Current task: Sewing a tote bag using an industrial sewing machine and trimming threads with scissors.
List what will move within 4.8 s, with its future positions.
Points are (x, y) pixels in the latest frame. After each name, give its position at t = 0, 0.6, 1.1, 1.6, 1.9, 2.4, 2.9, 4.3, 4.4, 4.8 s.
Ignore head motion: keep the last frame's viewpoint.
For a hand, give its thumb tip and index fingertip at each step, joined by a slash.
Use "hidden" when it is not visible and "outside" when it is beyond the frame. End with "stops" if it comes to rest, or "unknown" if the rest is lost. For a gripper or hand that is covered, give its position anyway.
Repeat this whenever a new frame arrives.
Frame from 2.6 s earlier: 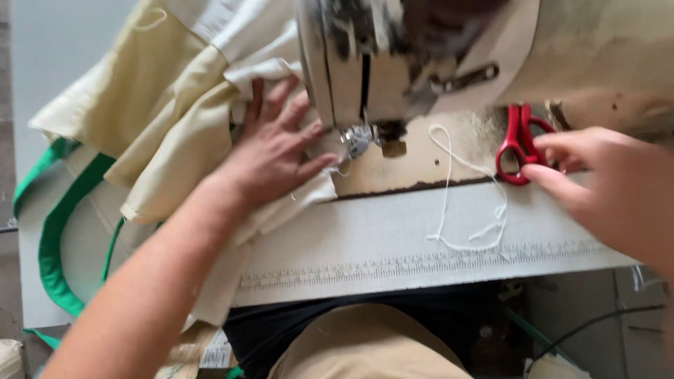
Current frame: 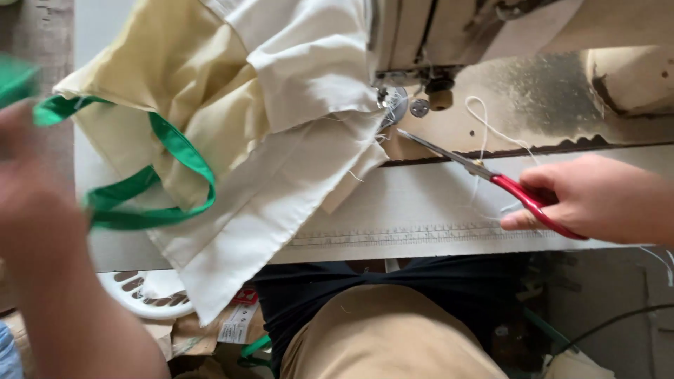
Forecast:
red-handled scissors: (495, 178) (485, 148) (484, 152) (481, 132) (481, 124) (482, 130) (481, 140) (581, 102) stops
cream tote bag with green handles: (232, 121) (228, 111) (231, 124) (237, 124) (240, 124) (247, 122) (246, 121) (241, 131) (237, 127) (236, 127)
left hand: (35, 107)/(31, 112) (384, 140)/(370, 103) (379, 144)/(359, 103) unknown
right hand: (500, 228)/(558, 218) (491, 201)/(547, 175) (485, 198)/(553, 176) (485, 179)/(543, 154) (496, 166)/(522, 148) (501, 166)/(539, 155) (482, 190)/(544, 167) (402, 128)/(395, 127) (446, 101)/(440, 104) (348, 201)/(350, 195)

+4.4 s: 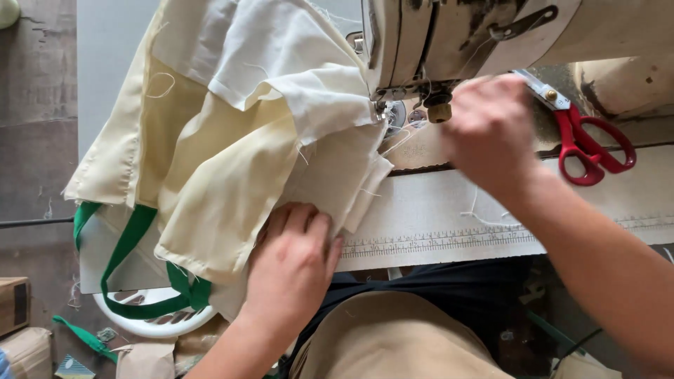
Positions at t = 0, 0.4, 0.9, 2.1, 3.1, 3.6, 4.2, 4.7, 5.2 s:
cream tote bag with green handles: (240, 147) (240, 147) (249, 154) (245, 151) (249, 155) (239, 158) (245, 168) (253, 175) (258, 182)
left hand: (343, 239)/(322, 230) (320, 217)/(332, 207) (371, 214)/(368, 225) (357, 154)/(367, 160) (342, 113)/(333, 126) (368, 125)/(363, 124) (367, 120)/(349, 135) (368, 119)/(356, 123) (386, 159)/(384, 152)
right hand: (440, 116)/(434, 118) (349, 214)/(350, 208) (385, 185)/(372, 174) (395, 156)/(383, 157) (381, 184)/(381, 153) (354, 169)/(348, 148) (355, 192)/(366, 146) (363, 203)/(382, 148) (369, 201)/(390, 163)

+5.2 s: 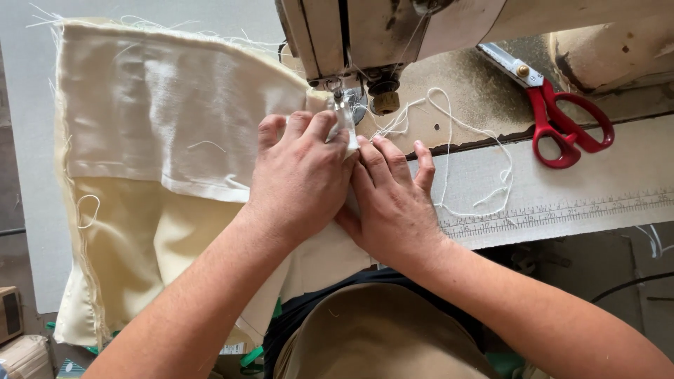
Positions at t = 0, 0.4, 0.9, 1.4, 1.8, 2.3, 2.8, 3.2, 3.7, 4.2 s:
cream tote bag with green handles: (200, 189) (197, 189) (201, 188) (200, 190) (200, 187) (196, 185) (191, 178) (187, 182) (197, 202) (201, 182)
left hand: (343, 154)/(342, 145) (339, 158)/(342, 137) (336, 165)/(346, 131) (336, 167)/(347, 131) (334, 162)/(346, 128) (334, 167)/(345, 136) (328, 156)/(340, 113) (204, 250)/(199, 217) (322, 281)/(306, 297) (267, 175)/(292, 98)
right hand: (330, 199)/(350, 157) (330, 211)/(341, 174) (487, 140)/(486, 126) (647, 114)/outside (626, 119)/outside (622, 108)/(643, 94) (558, 139)/(586, 102) (368, 275)/(356, 233) (353, 191)/(366, 145) (338, 229)/(339, 188)

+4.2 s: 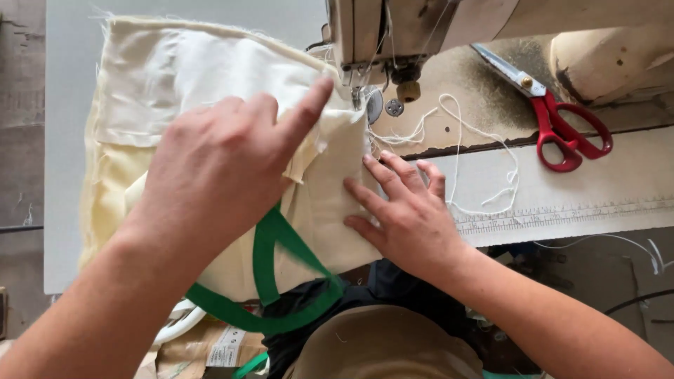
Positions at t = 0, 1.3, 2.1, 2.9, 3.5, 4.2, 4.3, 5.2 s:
cream tote bag with green handles: (226, 158) (219, 165) (216, 156) (234, 165) (207, 168) (205, 165) (211, 165) (213, 172)
left hand: (289, 153)/(319, 82) (338, 176)/(355, 151) (343, 156)/(359, 135) (330, 85)/(335, 46) (198, 201)/(164, 144) (209, 268)/(244, 236) (335, 321)/(353, 286) (341, 221)/(366, 168)
right hand: (348, 218)/(351, 178) (353, 218)/(367, 188) (348, 212)/(370, 186) (396, 40)/(387, 41) (414, 275)/(403, 257) (339, 282)/(341, 292) (340, 285)/(343, 291) (360, 222)/(350, 220)

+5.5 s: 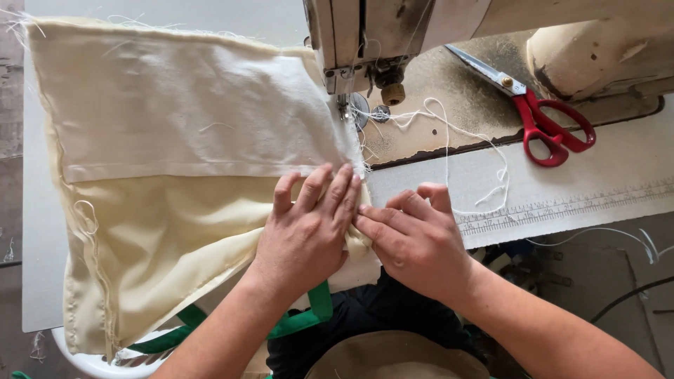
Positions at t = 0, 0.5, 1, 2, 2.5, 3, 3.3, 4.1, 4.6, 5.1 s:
cream tote bag with green handles: (205, 177) (203, 169) (205, 139) (208, 148) (204, 134) (202, 99) (204, 108) (207, 112) (198, 97) (197, 78)
left hand: (338, 221)/(356, 176) (339, 223)/(358, 173) (337, 201)/(348, 131) (359, 201)/(369, 172) (347, 200)/(358, 168) (337, 163)/(351, 138) (356, 198)/(356, 189) (349, 191)/(360, 173) (342, 176)/(356, 150) (346, 156)/(348, 159)
right hand: (363, 218)/(356, 221) (369, 215)/(353, 212) (354, 174)/(340, 167) (373, 237)/(373, 219) (359, 238)/(359, 218) (351, 218)/(354, 191) (386, 205)/(387, 196) (372, 195)/(362, 195) (362, 173)/(357, 171) (368, 173)/(370, 148)

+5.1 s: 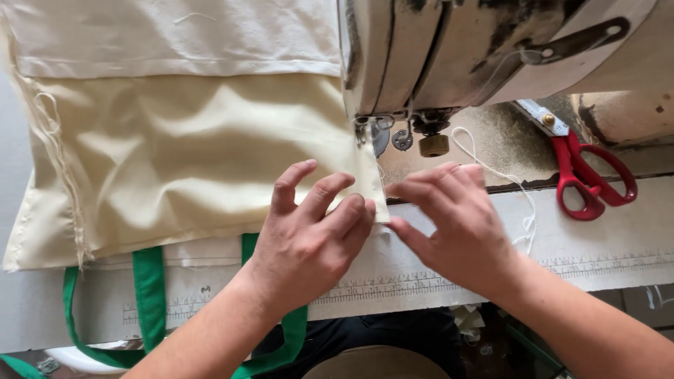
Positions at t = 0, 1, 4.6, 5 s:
cream tote bag with green handles: (190, 100) (190, 67) (18, 128) (21, 224)
left hand: (364, 207)/(365, 207) (344, 189)/(353, 181) (201, 35)/(177, 8) (204, 222)/(154, 149)
right hand: (384, 217)/(390, 192) (368, 187)/(365, 188) unknown

